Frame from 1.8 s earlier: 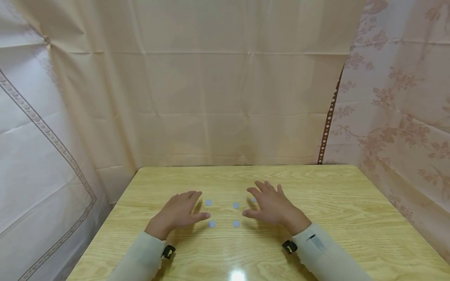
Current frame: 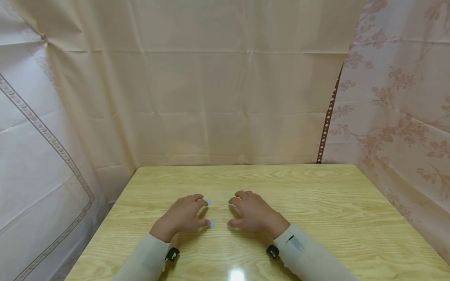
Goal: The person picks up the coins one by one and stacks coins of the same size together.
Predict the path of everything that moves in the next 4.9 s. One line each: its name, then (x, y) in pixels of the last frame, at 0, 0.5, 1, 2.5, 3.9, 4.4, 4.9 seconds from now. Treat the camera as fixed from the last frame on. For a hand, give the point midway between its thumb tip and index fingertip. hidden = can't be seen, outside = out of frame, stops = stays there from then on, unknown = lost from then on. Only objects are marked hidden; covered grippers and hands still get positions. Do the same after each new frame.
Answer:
left hand: (210, 214) (209, 218) (210, 219) (211, 223) stops
right hand: (229, 212) (226, 217) (222, 220) (215, 221) stops

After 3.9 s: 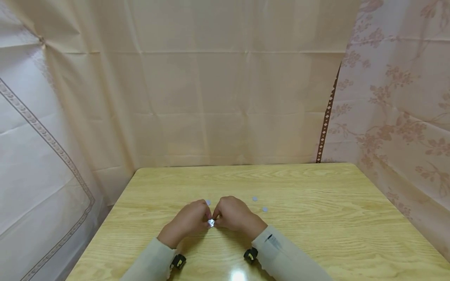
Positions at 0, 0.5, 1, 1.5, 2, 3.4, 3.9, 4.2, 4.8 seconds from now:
large silver coin: (211, 223) (212, 223) (211, 223) (212, 223) (213, 222) (219, 212) (222, 214) (224, 216) (228, 224)
left hand: (211, 223) (212, 224) (212, 223) (212, 222) (211, 223) (220, 214) (222, 216) (223, 219) (228, 227)
right hand: (213, 222) (214, 222) (215, 220) (216, 221) (219, 220) (222, 211) (224, 214) (226, 217) (231, 225)

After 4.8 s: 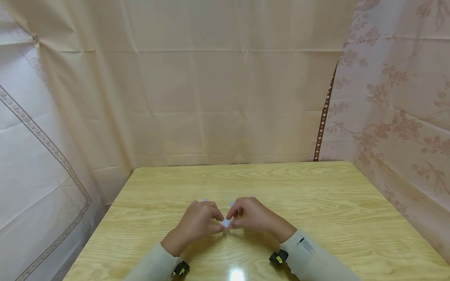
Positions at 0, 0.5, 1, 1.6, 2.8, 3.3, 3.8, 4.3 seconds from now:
large silver coin: (226, 223) (226, 228) (226, 234) stops
left hand: (225, 226) (225, 230) (225, 237) stops
right hand: (228, 224) (230, 229) (231, 234) stops

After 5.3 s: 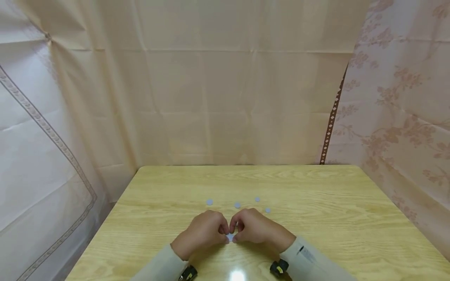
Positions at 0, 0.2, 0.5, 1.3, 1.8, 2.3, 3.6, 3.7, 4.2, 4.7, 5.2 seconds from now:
left hand: (229, 239) (228, 240) (227, 239) (224, 229) (223, 200) (219, 191) (210, 189) (210, 190) (210, 194) (210, 197) (211, 200)

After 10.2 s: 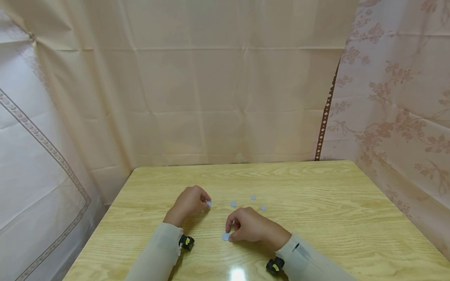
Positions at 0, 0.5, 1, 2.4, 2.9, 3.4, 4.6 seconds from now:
large silver coin: (209, 204) (209, 204) (210, 205) (214, 212) (216, 216) (216, 218) (219, 227)
left hand: (211, 205) (211, 206) (212, 207) (216, 213) (218, 218) (218, 220) (220, 229)

